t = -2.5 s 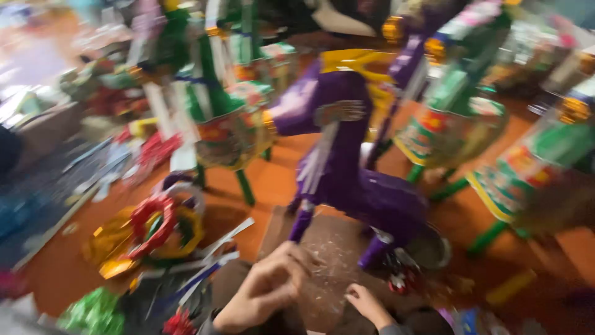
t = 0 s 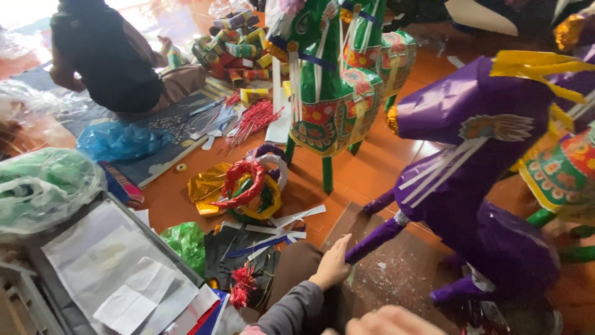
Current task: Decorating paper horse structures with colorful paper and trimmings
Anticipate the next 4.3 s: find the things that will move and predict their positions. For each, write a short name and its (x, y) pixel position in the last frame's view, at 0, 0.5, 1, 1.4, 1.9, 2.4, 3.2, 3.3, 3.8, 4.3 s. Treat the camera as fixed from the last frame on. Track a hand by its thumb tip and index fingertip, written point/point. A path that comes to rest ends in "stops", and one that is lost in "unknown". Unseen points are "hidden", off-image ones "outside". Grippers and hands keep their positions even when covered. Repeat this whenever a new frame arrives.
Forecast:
purple paper horse with yellow mane: (465, 191) (473, 183) (470, 186) (470, 187) (473, 188) (469, 219) (471, 233) (466, 234) (463, 237) (475, 220)
thin wooden glue brush: hidden hidden hidden hidden hidden hidden hidden hidden (508, 328) (583, 292)
left hand: (350, 261)/(349, 235) (361, 265)/(364, 241) (366, 261)/(365, 248) (367, 273)/(370, 261) (369, 268)/(371, 258) (351, 243)/(339, 235) (357, 264)/(356, 259) (357, 265)/(356, 259) (356, 263)/(355, 256) (362, 261)/(357, 253)
right hand: outside/(334, 317) (380, 308)/(378, 287) (374, 305)/(371, 286) (363, 246)/(377, 218) (395, 193)/(411, 190) (448, 261)/(449, 245) (501, 284)/(497, 266) (511, 298)/(523, 301) (497, 332)/(499, 325) (547, 331)/(539, 308)

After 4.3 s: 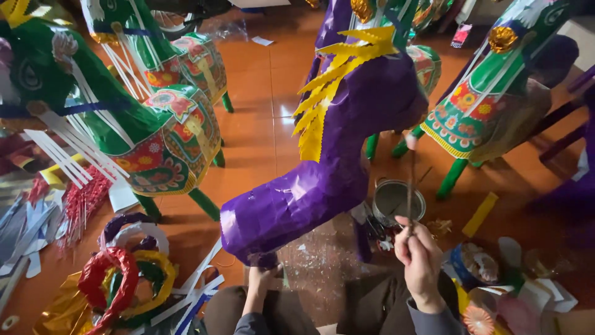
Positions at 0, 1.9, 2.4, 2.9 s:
left hand: (281, 265)/(273, 261) (241, 278)/(233, 264) (256, 277)/(246, 254) (265, 265)/(264, 263)

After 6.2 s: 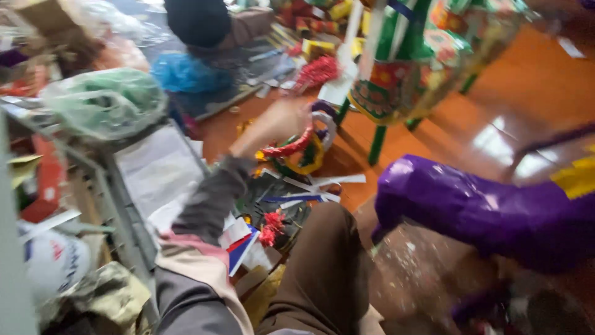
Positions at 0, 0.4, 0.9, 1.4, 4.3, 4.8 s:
purple paper horse with yellow mane: (539, 219) (551, 241) (548, 240) (552, 239) (548, 222) (548, 222)
thin wooden glue brush: hidden (494, 311) (391, 237) (475, 290) hidden hidden
white fringed paper strip: hidden hidden hidden hidden (360, 176) (340, 162)
left hand: (306, 121)/(304, 123) (385, 236)/(378, 209) (385, 235)/(383, 229) (387, 236)/(381, 233) (357, 175)/(361, 174) (349, 159)/(347, 156)
right hand: (471, 311)/(479, 312) (480, 327)/(479, 321) (393, 246)/(392, 244) (464, 300)/(470, 300) outside outside

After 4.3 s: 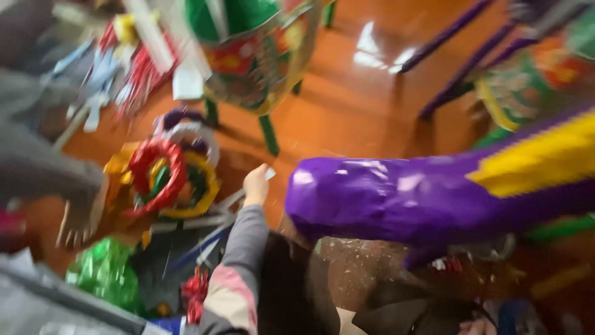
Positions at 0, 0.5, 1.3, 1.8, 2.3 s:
white fringed paper strip: (269, 174) (232, 207) outside outside outside
left hand: (265, 174)/(268, 171) (240, 199)/(236, 194) outside/(523, 319) outside outside
right hand: (483, 319)/(477, 311) (500, 278)/(502, 269) outside outside outside

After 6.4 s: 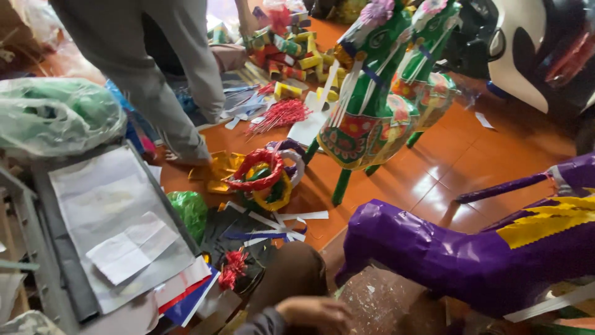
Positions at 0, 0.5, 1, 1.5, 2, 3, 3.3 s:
small patterned paper cutout: hidden hidden (444, 328) (439, 317) (458, 284) (561, 227) (564, 230)
left hand: (344, 320)/(353, 322) (326, 108)/(317, 78) outside (441, 322)/(448, 326) (496, 312)/(489, 297) outside outside

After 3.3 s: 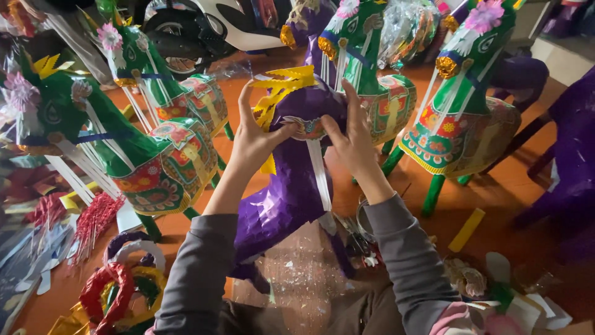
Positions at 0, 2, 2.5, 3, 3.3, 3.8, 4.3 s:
purple paper horse with yellow mane: (296, 177) (296, 177) (296, 177) (300, 178) (300, 180) (317, 186) (309, 171)
small patterned paper cutout: (307, 128) (328, 117) stops
left hand: (304, 125)/(256, 78) (266, 295)/(268, 297) (264, 293)/(267, 290) (258, 280)/(247, 277) (260, 278)/(232, 270) (267, 271)/(260, 271) (263, 259)/(259, 260)

